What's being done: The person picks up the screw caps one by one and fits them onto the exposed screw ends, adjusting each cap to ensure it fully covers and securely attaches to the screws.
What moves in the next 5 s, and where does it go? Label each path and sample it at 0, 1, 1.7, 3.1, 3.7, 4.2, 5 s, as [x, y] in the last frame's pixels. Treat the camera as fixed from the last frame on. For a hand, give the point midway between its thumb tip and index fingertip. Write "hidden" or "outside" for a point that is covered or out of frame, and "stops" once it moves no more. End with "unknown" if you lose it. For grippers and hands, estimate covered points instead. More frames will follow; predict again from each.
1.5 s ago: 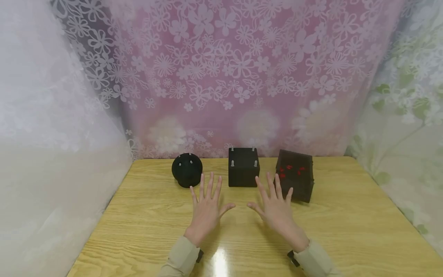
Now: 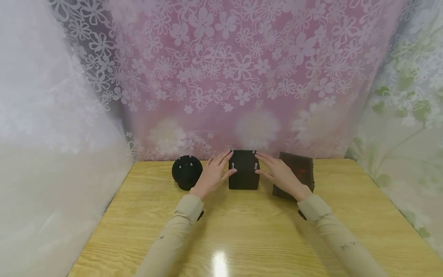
black square block with four screws: [244, 169] [244, 169] [242, 172] [242, 179] [243, 181] [242, 183] [242, 186]
right hand: [260, 164] [257, 166] [256, 169] [256, 176] [256, 178] [256, 180] [256, 185]

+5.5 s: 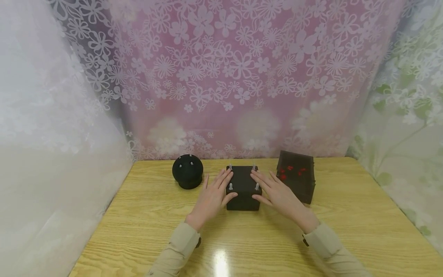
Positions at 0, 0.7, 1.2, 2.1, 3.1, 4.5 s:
left hand: [239, 183] [240, 187] [240, 189] [241, 192] [244, 192] unknown

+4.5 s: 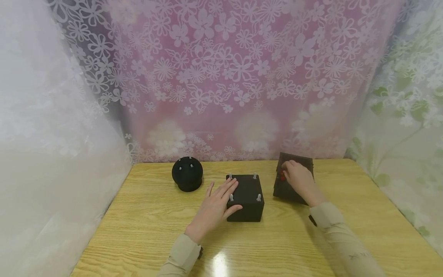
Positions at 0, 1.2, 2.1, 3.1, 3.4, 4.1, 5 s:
red screw cap: hidden hidden [285, 170] [281, 165] [273, 162] [251, 161] [235, 166]
right hand: [287, 170] [292, 176] [290, 168] [284, 160] [277, 159] [254, 159] [239, 164]

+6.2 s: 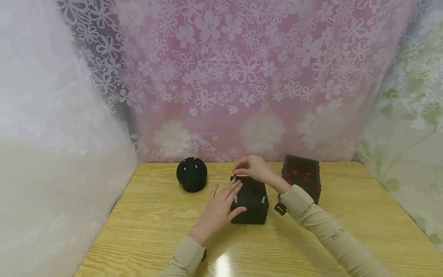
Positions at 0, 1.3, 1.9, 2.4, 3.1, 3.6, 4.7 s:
right hand: [238, 172] [243, 162] [261, 158] [282, 154] [292, 167] [292, 178] [293, 176]

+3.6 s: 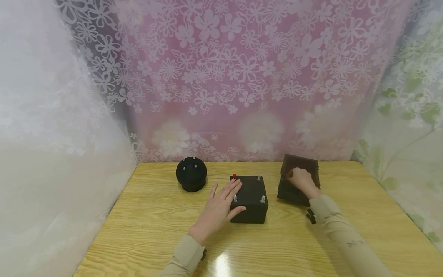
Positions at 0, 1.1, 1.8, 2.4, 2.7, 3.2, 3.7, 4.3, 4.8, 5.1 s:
red screw cap: hidden [288, 174] [290, 170] [283, 170] [279, 168] [271, 168] [266, 171] [261, 173] stops
right hand: [291, 178] [293, 176] [295, 165] [290, 162] [284, 163] [275, 165] [269, 167] [266, 169] stops

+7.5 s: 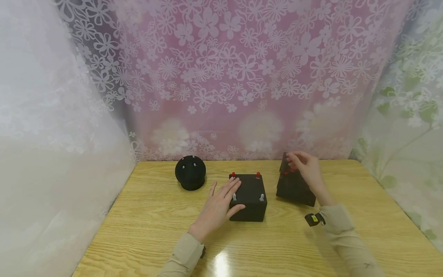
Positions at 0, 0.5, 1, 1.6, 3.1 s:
right hand: [292, 155] [292, 159] [293, 168] [290, 173] [292, 163]

